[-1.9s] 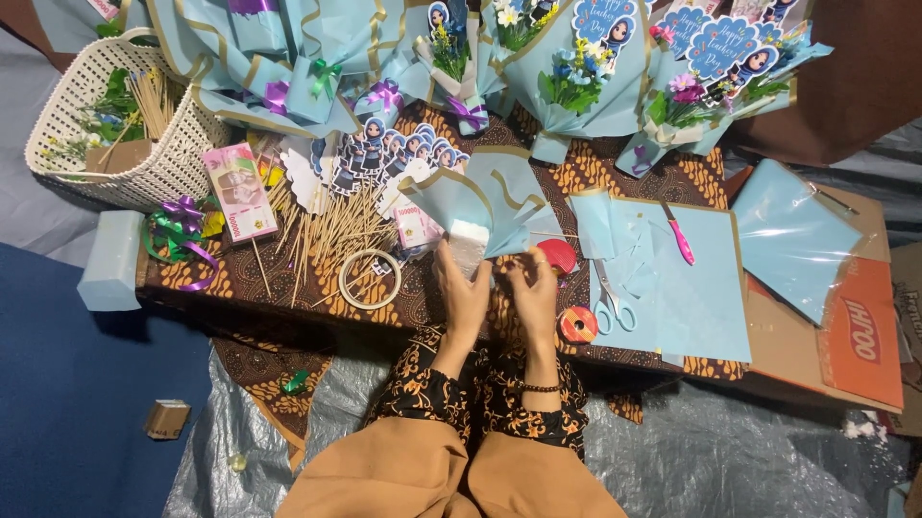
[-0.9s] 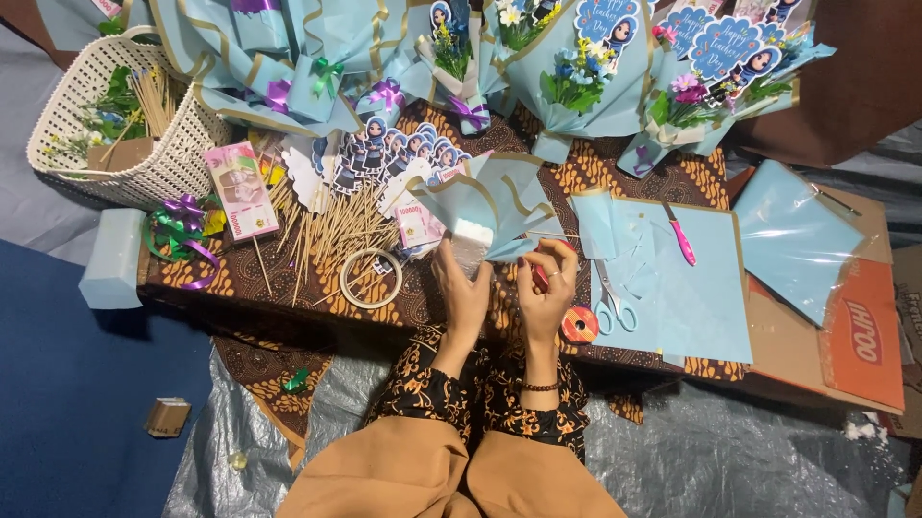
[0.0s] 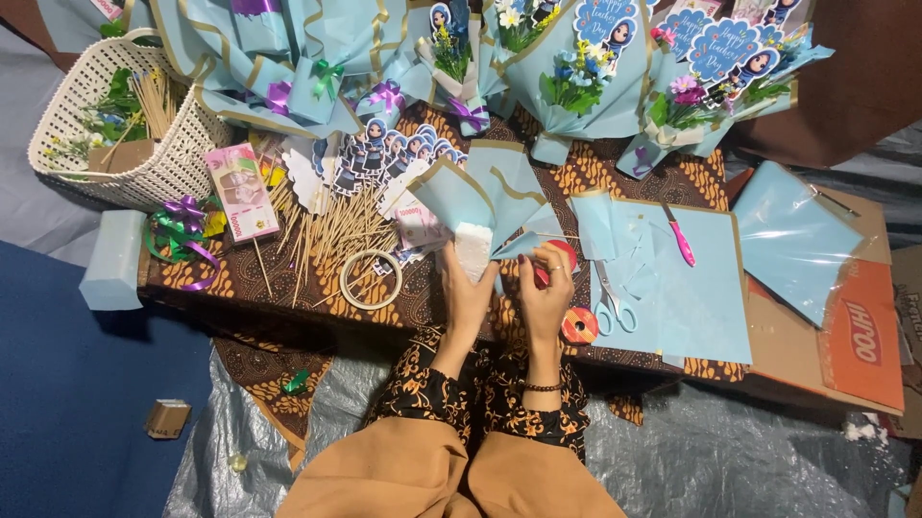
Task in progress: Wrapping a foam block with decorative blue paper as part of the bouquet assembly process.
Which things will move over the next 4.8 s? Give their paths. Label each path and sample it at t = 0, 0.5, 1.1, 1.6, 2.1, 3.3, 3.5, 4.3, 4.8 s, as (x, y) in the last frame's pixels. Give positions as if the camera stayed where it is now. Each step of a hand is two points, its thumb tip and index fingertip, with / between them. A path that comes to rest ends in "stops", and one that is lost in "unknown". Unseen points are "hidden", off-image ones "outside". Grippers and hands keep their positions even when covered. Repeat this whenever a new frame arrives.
small light blue paper sheet: (517, 243) (534, 238) (533, 264) (521, 282) (521, 275) (530, 271) (525, 272) (477, 250) (479, 249)
left hand: (499, 265)/(459, 238) (491, 266)/(453, 246) (470, 253)/(463, 232) (505, 272)/(502, 268) (490, 264)/(502, 262) (523, 276)/(509, 298) (508, 268)/(501, 292) (471, 252)/(487, 255) (479, 252)/(489, 262)
right hand: (522, 257)/(529, 250) (548, 257)/(554, 256) (581, 273)/(582, 266) (562, 267)/(575, 247) (527, 266)/(531, 261) (562, 255)/(539, 271) (538, 255)/(536, 271) (608, 313)/(618, 300) (676, 248)/(688, 247)

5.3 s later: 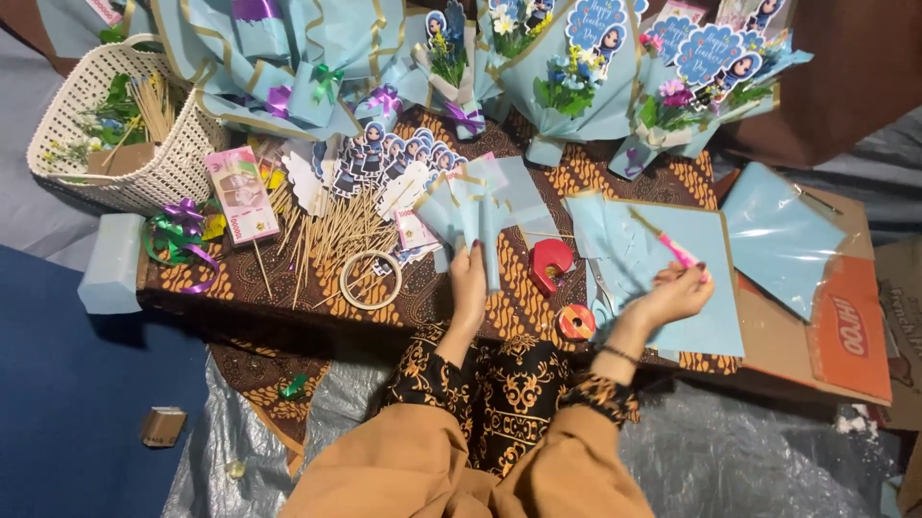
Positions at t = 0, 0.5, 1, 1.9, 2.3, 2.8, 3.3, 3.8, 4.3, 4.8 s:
small light blue paper sheet: (480, 237) (455, 238) (453, 234) (460, 238) (470, 242) (474, 246) stops
pink-handled knife: (667, 242) (555, 265) (553, 299) (519, 304) (503, 302) (511, 305) (519, 304) stops
left hand: (475, 242)/(489, 248) (443, 244)/(453, 243) (440, 239)/(451, 245) (455, 243)/(460, 246) (463, 248)/(469, 250) (471, 240)/(477, 245) (469, 239)/(474, 246) (474, 249)/(480, 257) stops
right hand: (704, 262)/(693, 262) (597, 286)/(582, 277) (589, 305)/(581, 308) (528, 310)/(525, 304) (505, 306)/(499, 305) (519, 310)/(510, 304) (531, 311)/(520, 305) stops

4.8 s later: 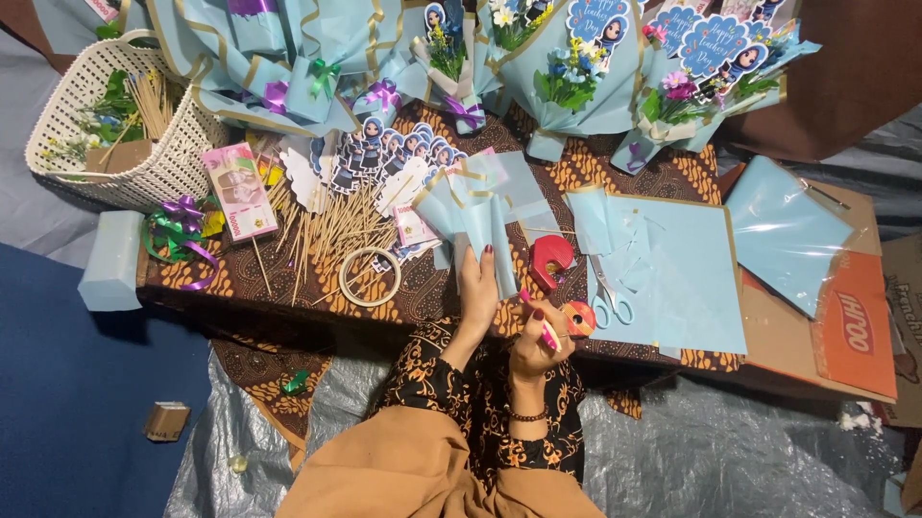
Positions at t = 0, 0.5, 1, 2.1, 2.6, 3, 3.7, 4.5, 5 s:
right hand: (537, 305)/(527, 301) (543, 306)/(531, 299) (537, 303)/(525, 294) (537, 303)/(524, 296) (543, 304)/(529, 295) (548, 305)/(534, 297) (559, 310)/(544, 300) (542, 301)/(529, 293) (551, 305)/(540, 297)

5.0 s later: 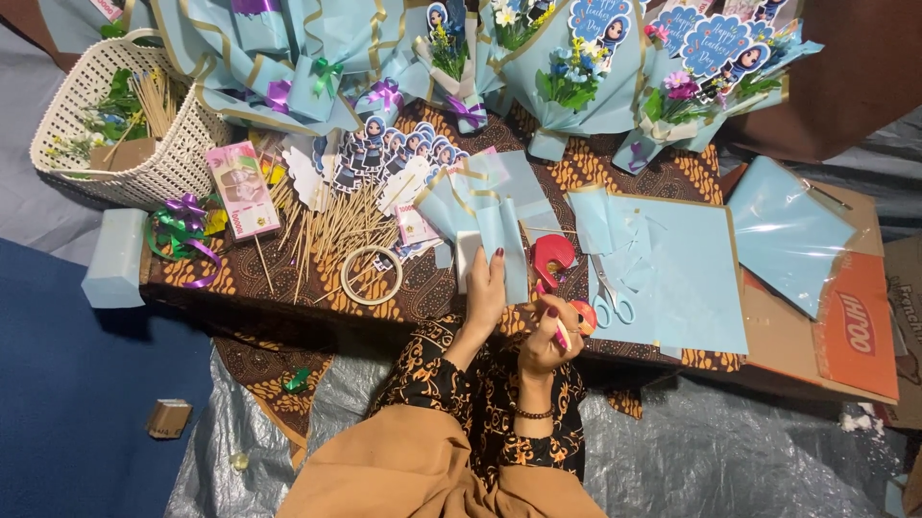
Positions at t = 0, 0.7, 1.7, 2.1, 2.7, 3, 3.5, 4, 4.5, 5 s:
small light blue paper sheet: (501, 249) (504, 251) (509, 253) (510, 255) (522, 261) (525, 261) (529, 263) (536, 267) (545, 275) (530, 268)
pink-handled knife: (545, 296) (542, 294) (553, 294) (552, 294) (557, 292) (563, 293) (569, 292) (574, 290) (600, 284) (681, 275)
left hand: (495, 255)/(499, 261) (495, 253)/(501, 259) (505, 256)/(508, 263) (504, 257)/(509, 262) (513, 263)/(514, 252) (518, 266)/(510, 251) (523, 268)/(512, 254) (523, 273)/(523, 256) (534, 278)/(523, 262) (522, 267)/(512, 282)
right hand: (551, 304)/(540, 296) (548, 302)/(534, 294) (564, 302)/(551, 293) (565, 302)/(549, 294) (562, 298)/(551, 288) (573, 301)/(561, 292) (581, 302)/(569, 292) (584, 300)/(573, 290) (608, 294)/(599, 283) (650, 288)/(655, 279)

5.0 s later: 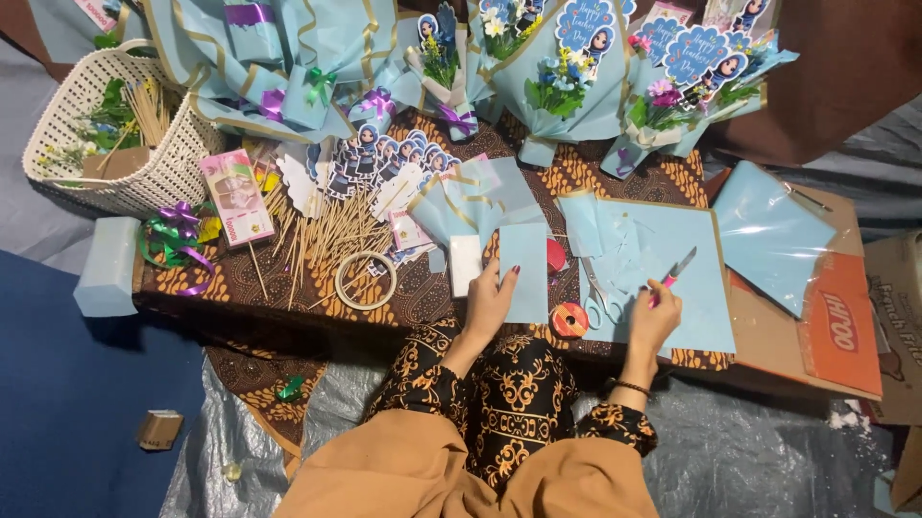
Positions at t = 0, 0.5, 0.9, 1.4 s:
small light blue paper sheet: (524, 272) (519, 273) (496, 269) (467, 258)
small light blue paper piece: hidden hidden (553, 275) (588, 242)
left hand: (517, 271)/(507, 286) (520, 270)/(506, 262) (487, 256)/(488, 278) (460, 246)/(462, 270)
right hand: (642, 291)/(647, 283) (526, 266)/(541, 254) (571, 269)/(575, 263) (577, 264)/(585, 251)

